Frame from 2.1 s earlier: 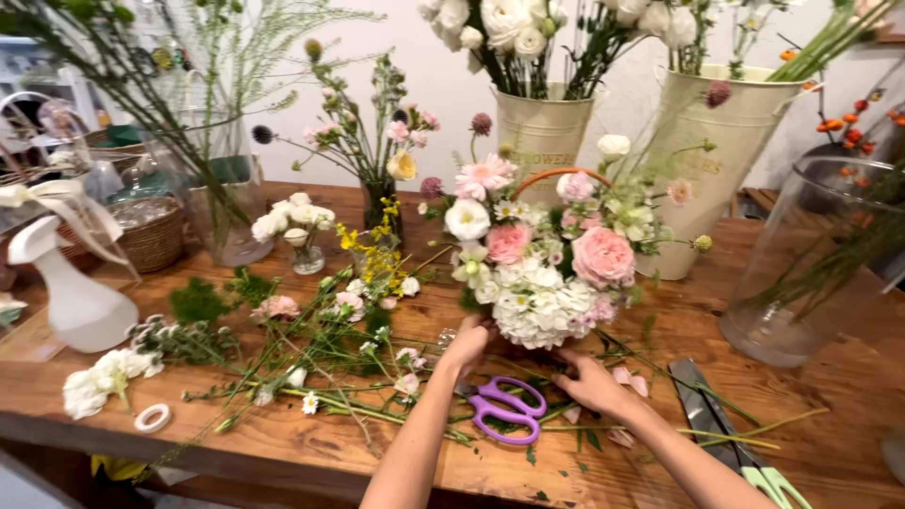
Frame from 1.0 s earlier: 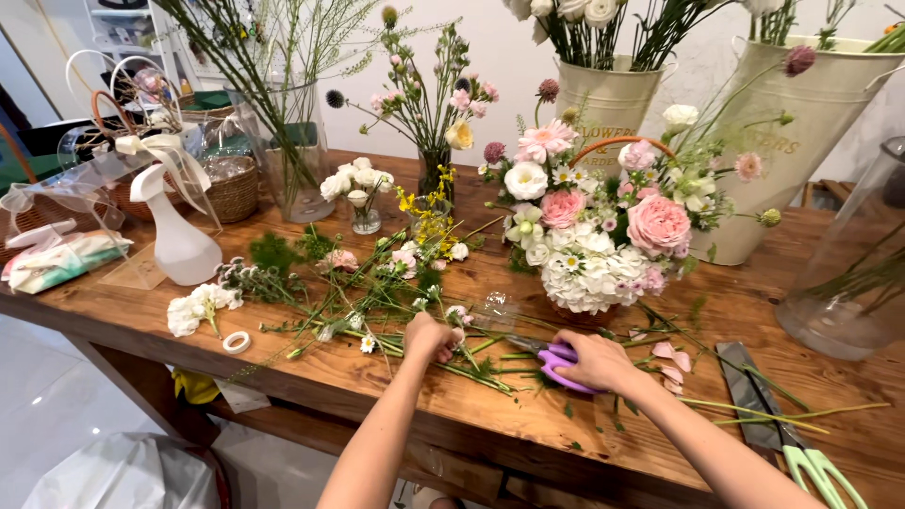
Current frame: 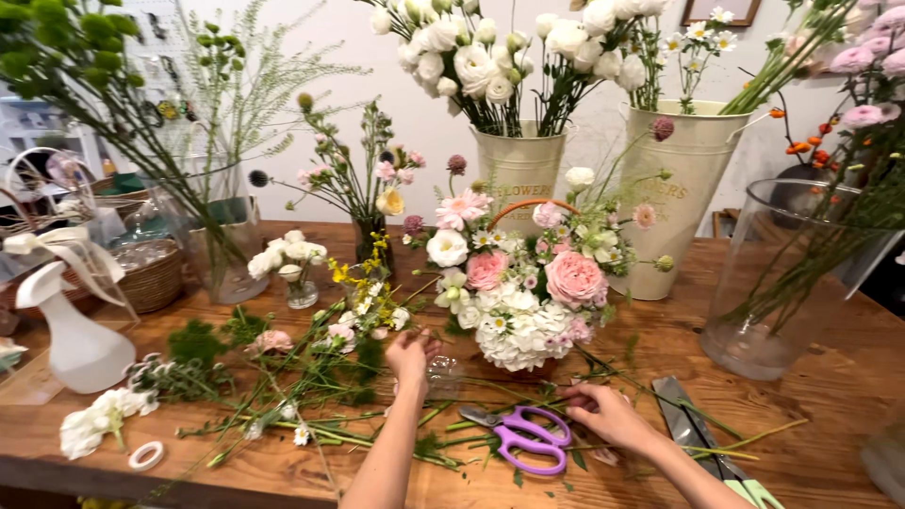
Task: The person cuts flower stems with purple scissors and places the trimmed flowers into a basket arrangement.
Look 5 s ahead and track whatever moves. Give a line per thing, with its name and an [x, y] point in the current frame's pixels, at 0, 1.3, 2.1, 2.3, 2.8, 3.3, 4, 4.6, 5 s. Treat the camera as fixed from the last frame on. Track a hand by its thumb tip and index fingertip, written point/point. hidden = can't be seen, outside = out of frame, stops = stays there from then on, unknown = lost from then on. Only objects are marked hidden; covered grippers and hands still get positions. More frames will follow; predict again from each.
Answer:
white daisy sprig: [387, 314] [417, 292] [428, 278] [426, 280] [396, 317] [445, 339] [474, 332] [463, 318] [464, 313]
basket flower arrangement: [526, 287] [526, 287] [526, 287] [526, 284] [532, 286] [558, 282] stops
left hand: [429, 330]/[425, 328] [441, 322]/[449, 313] [441, 317]/[448, 309] [438, 317]/[448, 313] [414, 317]/[411, 313] [466, 328]/[461, 331] [508, 338]/[499, 332] [502, 331]/[492, 319] [496, 324]/[488, 317]
right hand: [568, 410]/[562, 397] [576, 407]/[567, 400] [562, 380]/[560, 366] [533, 373]/[554, 368] [529, 361]/[550, 352] [553, 364]/[570, 358] [550, 358]/[570, 354] [547, 353]/[569, 352] [546, 348]/[569, 349]

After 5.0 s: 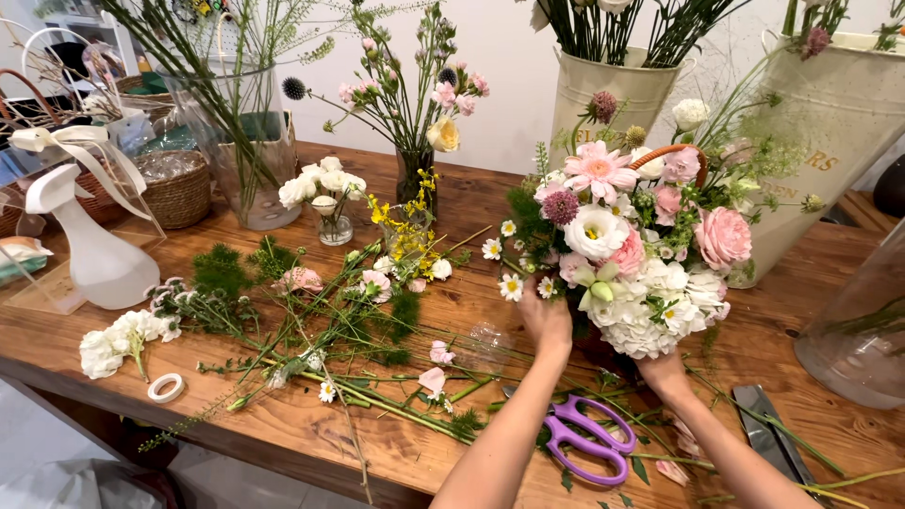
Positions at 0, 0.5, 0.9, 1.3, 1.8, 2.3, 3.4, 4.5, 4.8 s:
white daisy sprig: [516, 276] [524, 270] [526, 280] [533, 258] [546, 263] [556, 257] [549, 252] [519, 286] [526, 277]
left hand: [555, 295]/[546, 285] [560, 284]/[560, 276] [562, 287]/[566, 278] [556, 287]/[561, 278] [567, 290]/[574, 283] [577, 289]/[578, 275] [572, 287]/[578, 282] [565, 305]/[557, 284] [565, 309]/[556, 292]
right hand: [609, 330]/[632, 332] [611, 326]/[637, 334] [597, 333]/[629, 344] [580, 315]/[595, 339] [597, 293]/[627, 323] [597, 304]/[621, 329] [600, 311]/[616, 336] stops

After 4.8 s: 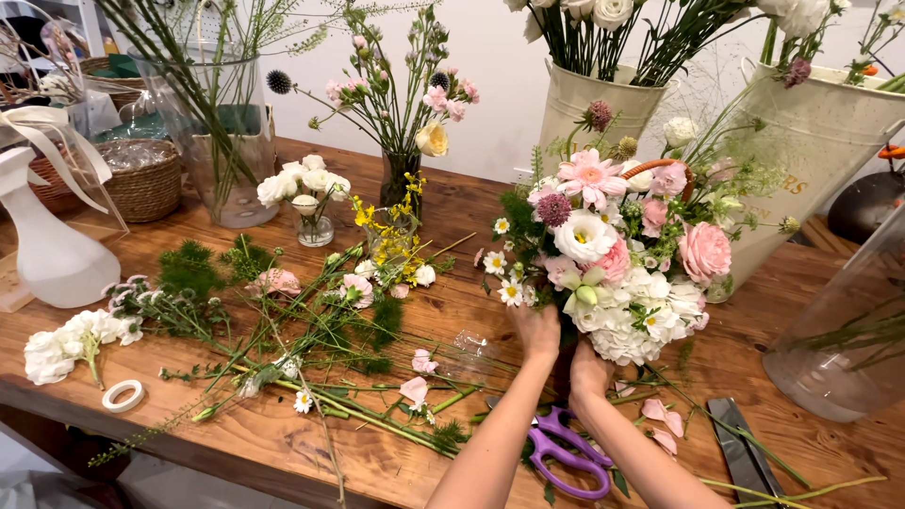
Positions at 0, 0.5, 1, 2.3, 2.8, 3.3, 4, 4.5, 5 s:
white daisy sprig: [511, 286] [522, 283] [518, 293] [524, 266] [527, 277] [529, 272] [525, 281] [551, 285] [551, 285]
basket flower arrangement: [621, 263] [620, 262] [615, 262] [612, 261] [611, 263] [606, 259] [605, 256] [598, 256] [596, 256]
left hand: [548, 318]/[540, 302] [546, 312]/[547, 303] [550, 310]/[547, 297] [542, 293]/[542, 281] [540, 294]/[542, 285] [538, 303]/[533, 291] [540, 303]/[540, 293] [477, 250]/[475, 243] [498, 225]/[492, 226]
right hand: [584, 323]/[596, 349] [580, 318]/[590, 346] [573, 317]/[594, 347] [567, 318]/[594, 347] [567, 321]/[600, 342] [572, 316]/[605, 337] [568, 345]/[593, 349] [630, 356]/[655, 333] [636, 347]/[662, 328]

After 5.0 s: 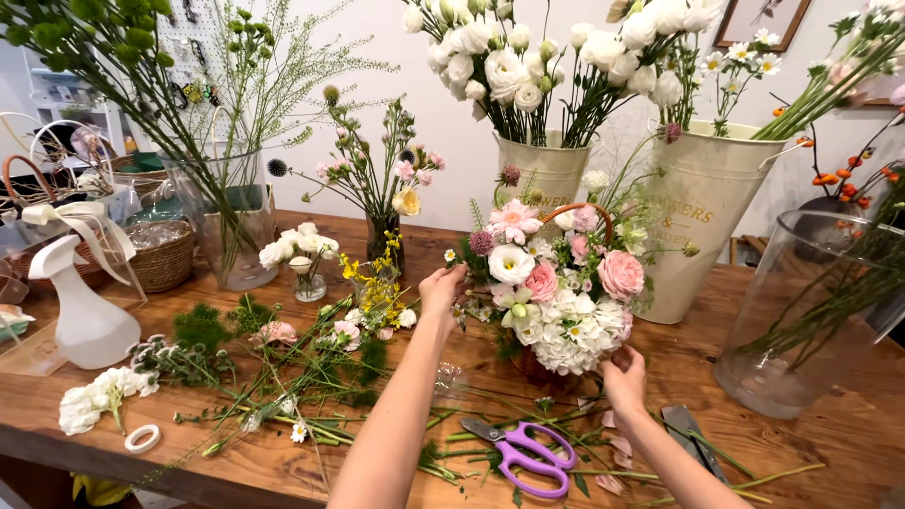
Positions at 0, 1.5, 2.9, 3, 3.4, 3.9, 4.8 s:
white daisy sprig: [461, 301] [461, 301] [461, 301] [461, 301] [436, 264] [402, 286] [389, 324]
left hand: [465, 265]/[462, 267] [481, 363]/[489, 347] [435, 294]/[421, 281] [442, 282]/[423, 266] [448, 280]/[446, 275] [400, 276]/[400, 267] [374, 288]/[374, 280]
right hand: [602, 365]/[625, 347] [590, 364]/[596, 342] [563, 398]/[591, 372] [557, 396]/[584, 368] [542, 379]/[561, 377] [559, 373]/[576, 378] [443, 379]/[433, 384]

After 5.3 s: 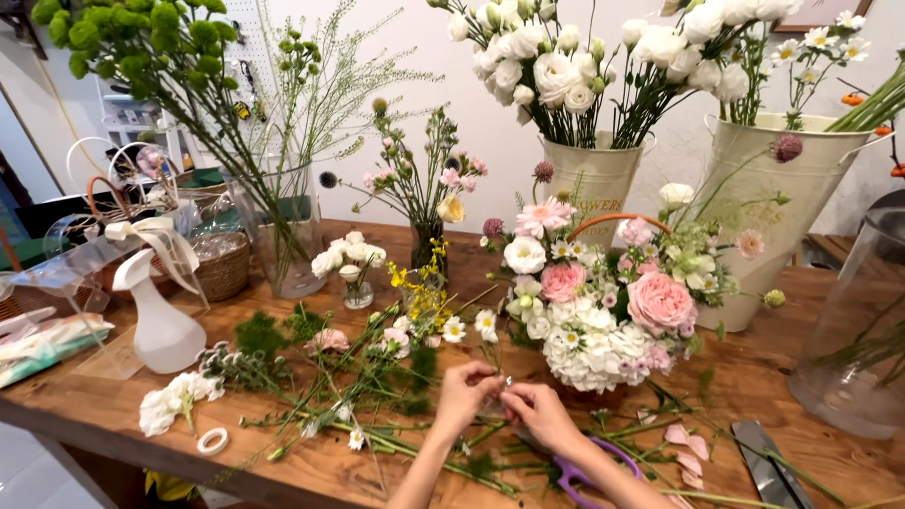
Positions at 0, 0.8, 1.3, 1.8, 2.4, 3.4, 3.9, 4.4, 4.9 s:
white daisy sprig: [474, 344] [484, 279] [513, 277] [457, 287] [472, 272] [500, 274] [500, 273] [494, 267] [484, 261]
left hand: [504, 378]/[501, 376] [514, 329]/[512, 315] [512, 330]/[511, 310] [490, 317]/[494, 317] [504, 322]/[503, 310] [522, 315]/[517, 306] [523, 313]/[514, 303] [514, 311]/[517, 308] [516, 305]/[517, 299]
right hand: [501, 394]/[509, 415] [626, 414]/[618, 416] [620, 409]/[610, 408] [621, 410]/[610, 411] [616, 412]/[608, 415] stops

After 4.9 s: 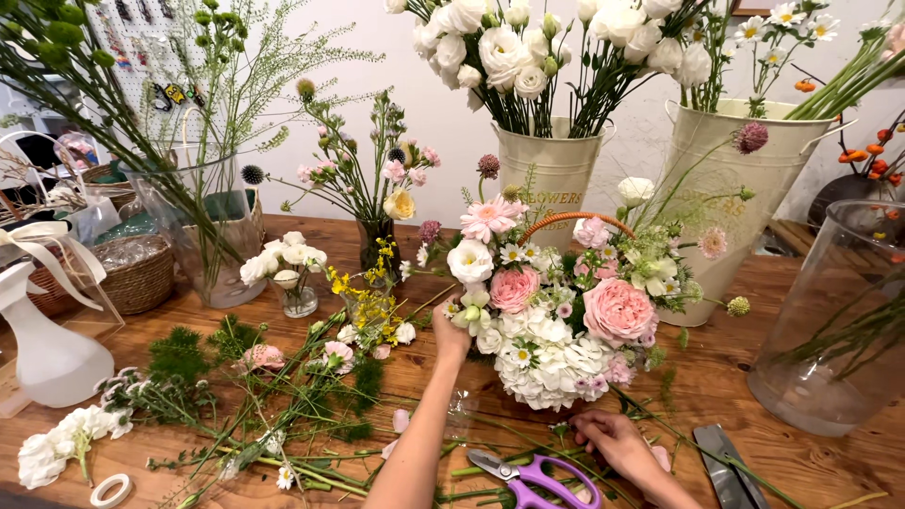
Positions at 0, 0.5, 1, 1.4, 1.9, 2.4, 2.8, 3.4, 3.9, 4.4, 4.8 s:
white daisy sprig: [421, 271] [418, 286] [382, 309] [376, 287] [557, 314] [785, 343] [718, 330] [694, 336] [676, 322] [676, 320] [689, 318]
basket flower arrangement: [559, 308] [559, 308] [559, 308] [559, 308] [559, 308] [563, 307] [567, 309] [573, 316] [578, 316] stops
left hand: [474, 306]/[475, 300] [464, 326]/[463, 303] [427, 320]/[427, 322] [428, 314]/[425, 313] [577, 383]/[580, 371] [591, 218]/[602, 205] [589, 234]/[599, 235] [583, 232]/[602, 219] [587, 231]/[602, 218] [597, 218]/[609, 198] [513, 167]/[550, 141]
right hand: [579, 422]/[570, 424] [581, 420]/[572, 419] [597, 408]/[590, 406] [574, 438]/[562, 435] [577, 399]/[567, 365] [740, 387]/[736, 377] [662, 370]/[665, 363] [632, 362]/[631, 356] [626, 375]/[616, 365] [627, 370]/[618, 363] [641, 363]/[635, 356]

